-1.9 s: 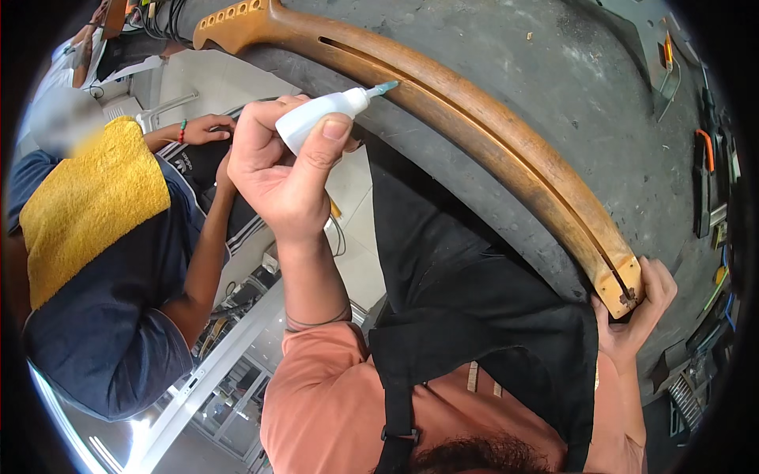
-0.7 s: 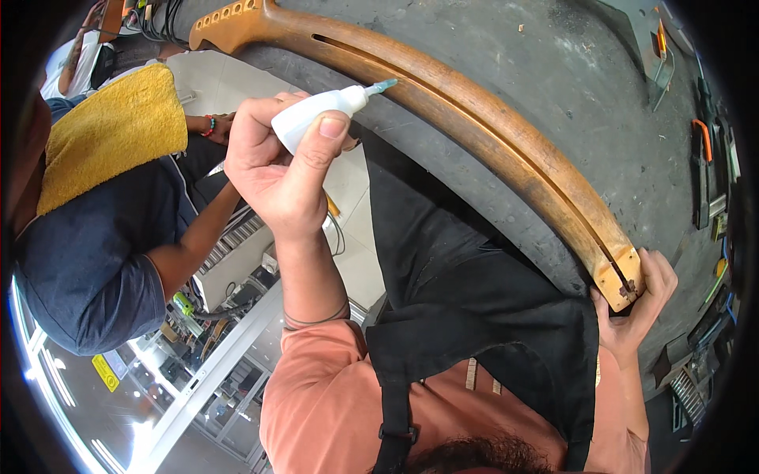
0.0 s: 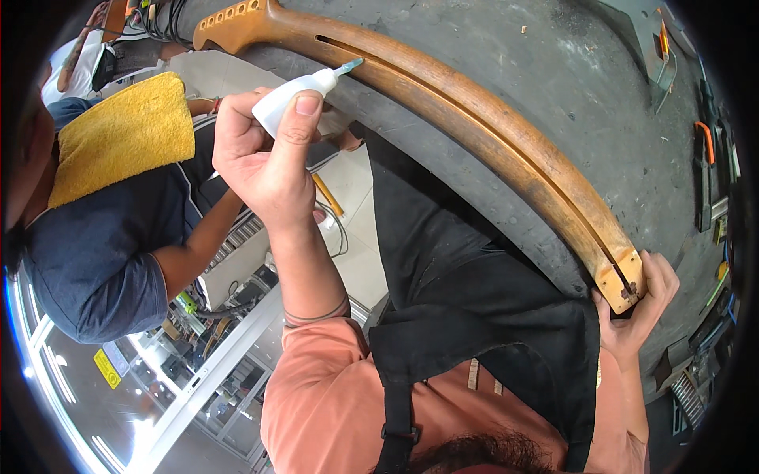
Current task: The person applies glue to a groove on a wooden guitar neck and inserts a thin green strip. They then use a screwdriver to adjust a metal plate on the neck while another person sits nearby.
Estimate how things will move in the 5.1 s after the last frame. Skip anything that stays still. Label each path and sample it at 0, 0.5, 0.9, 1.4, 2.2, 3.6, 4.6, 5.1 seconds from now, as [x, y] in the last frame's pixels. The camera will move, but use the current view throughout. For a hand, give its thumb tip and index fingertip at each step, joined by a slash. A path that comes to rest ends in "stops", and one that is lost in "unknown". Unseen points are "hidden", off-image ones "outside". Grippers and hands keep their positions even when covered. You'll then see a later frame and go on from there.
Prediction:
small white glue bottle: [292, 100] [279, 100] [277, 91] [321, 105] [392, 144] [496, 218] [432, 184] [373, 151]
left hand: [306, 95]/[286, 103] [289, 96]/[273, 104] [284, 91]/[271, 99] [326, 106]/[311, 116] [414, 150]/[376, 148] [517, 250]/[486, 205] [456, 196]/[412, 180] [392, 156]/[356, 146]

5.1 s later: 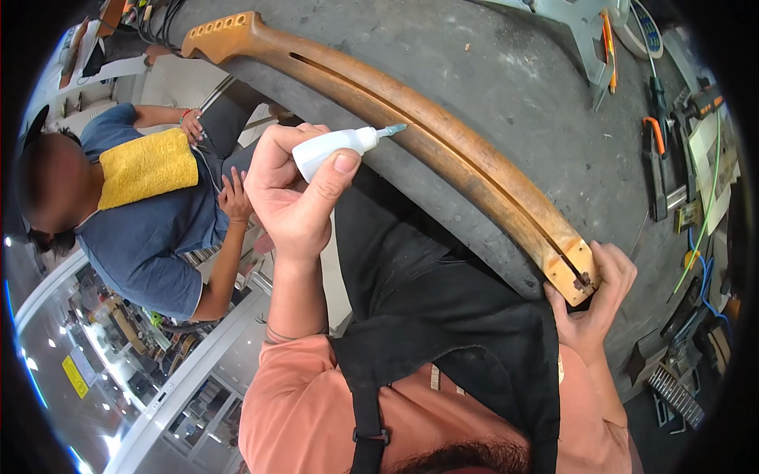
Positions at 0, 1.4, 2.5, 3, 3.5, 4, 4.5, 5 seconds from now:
small white glue bottle: [333, 149] outside outside outside outside stops
left hand: [349, 155]/[321, 147] outside outside [383, 97]/[354, 48] [215, 25]/outside [229, 14]/outside outside unknown
right hand: [554, 281]/[595, 244] [541, 258]/[552, 140] [407, 228]/[352, 95] [500, 166]/[485, 55] [573, 221]/[615, 154] [647, 243]/[663, 241] [691, 219]/[690, 179] unknown

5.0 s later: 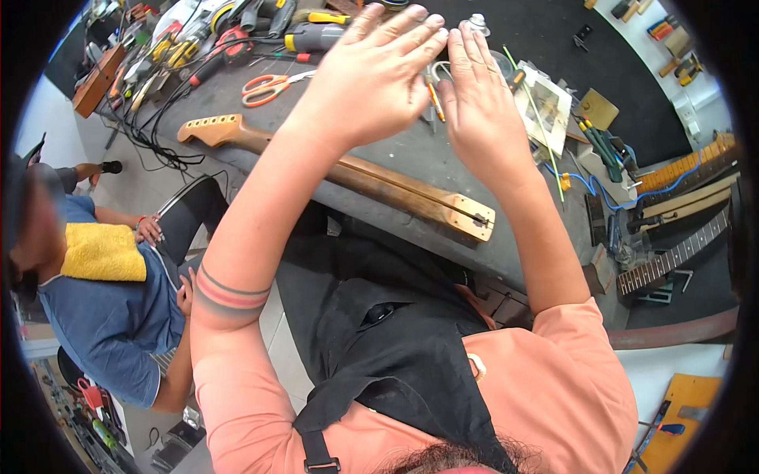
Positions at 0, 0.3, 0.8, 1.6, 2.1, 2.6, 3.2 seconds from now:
long thin green rod: [541, 118] [531, 102] [550, 59] outside outside outside outside
left hand: [434, 94]/[448, 18] [334, 74]/[342, 29] [382, 34]/outside outside/[279, 2] outside outside outside/[265, 0]
right hand: [444, 82]/[454, 40] [550, 155]/[561, 160] [614, 150]/[618, 155] [592, 57]/[601, 62] [607, 54]/[621, 68] [613, 54]/[628, 74] [615, 59]/[624, 73]

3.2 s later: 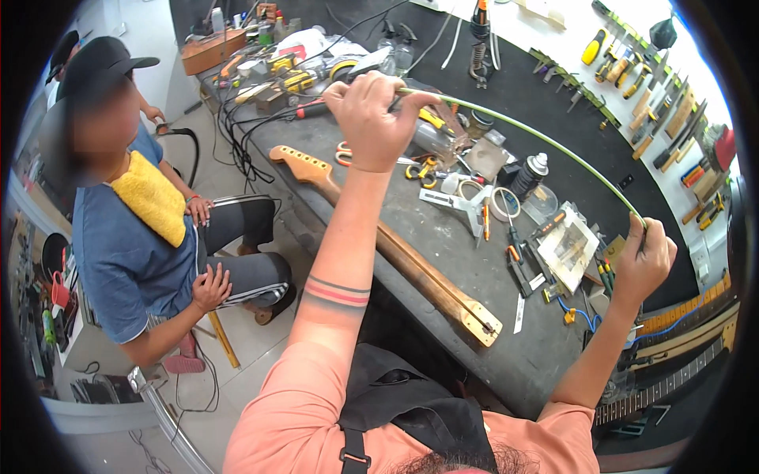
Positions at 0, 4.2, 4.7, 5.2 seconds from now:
left hand: [434, 93]/[404, 93] [400, 291]/[400, 256] stops

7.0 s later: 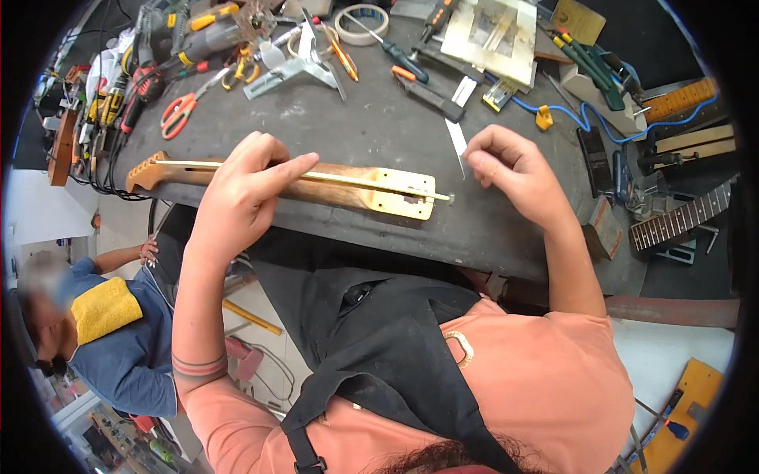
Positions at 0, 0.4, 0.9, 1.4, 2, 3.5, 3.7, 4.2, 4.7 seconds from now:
long thin green rod: [302, 174] [308, 181] [313, 181] [316, 183] [313, 183] [248, 164] [292, 252] [378, 285] [391, 282]
left hand: [274, 183]/[315, 155] [280, 193]/[313, 163] [276, 196]/[313, 161] [280, 194]/[292, 175] [273, 199]/[291, 175] [189, 241]/[191, 249] [242, 311]/[250, 319] [292, 336]/[285, 349] [294, 339]/[282, 359]
right hand: [472, 156]/[469, 156] [441, 194]/[443, 189] [431, 206]/[441, 190] [433, 202]/[438, 188] [433, 203]/[438, 187] [400, 47]/[431, 72] [405, 136]/[438, 151] [506, 208]/[524, 214] [296, 314]/[313, 300]

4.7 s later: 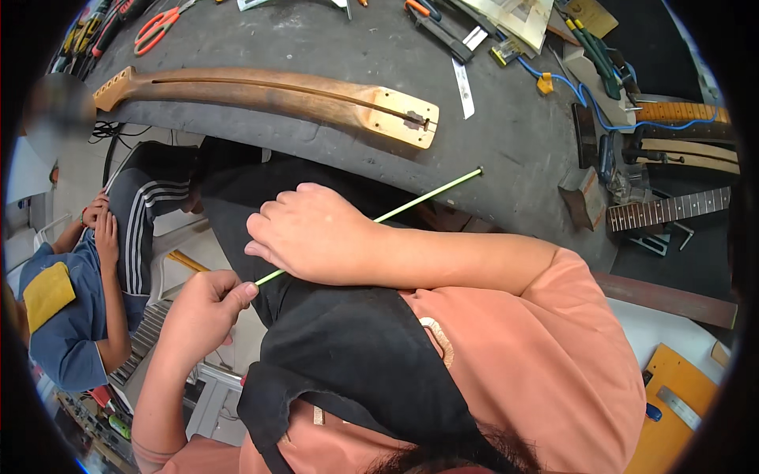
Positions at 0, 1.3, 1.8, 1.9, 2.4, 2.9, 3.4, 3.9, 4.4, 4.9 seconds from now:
long thin green rod: [370, 223] [364, 225] [362, 222] [361, 223] [360, 224] [357, 223] [332, 217] [274, 105] hidden hidden
left hand: [253, 287]/[238, 313] [251, 283]/[240, 312] [243, 284]/[237, 313] [243, 284]/[236, 314] [241, 284]/[229, 309] [236, 288]/[230, 313] [194, 284]/[182, 292] [100, 230]/[91, 232] unknown
right hand: [258, 255]/[278, 239] [255, 243]/[280, 236] [253, 238]/[275, 230] [252, 237]/[275, 229] [247, 233]/[269, 226] [246, 233]/[266, 227] [466, 178]/[462, 147] [513, 76]/[519, 65] unknown

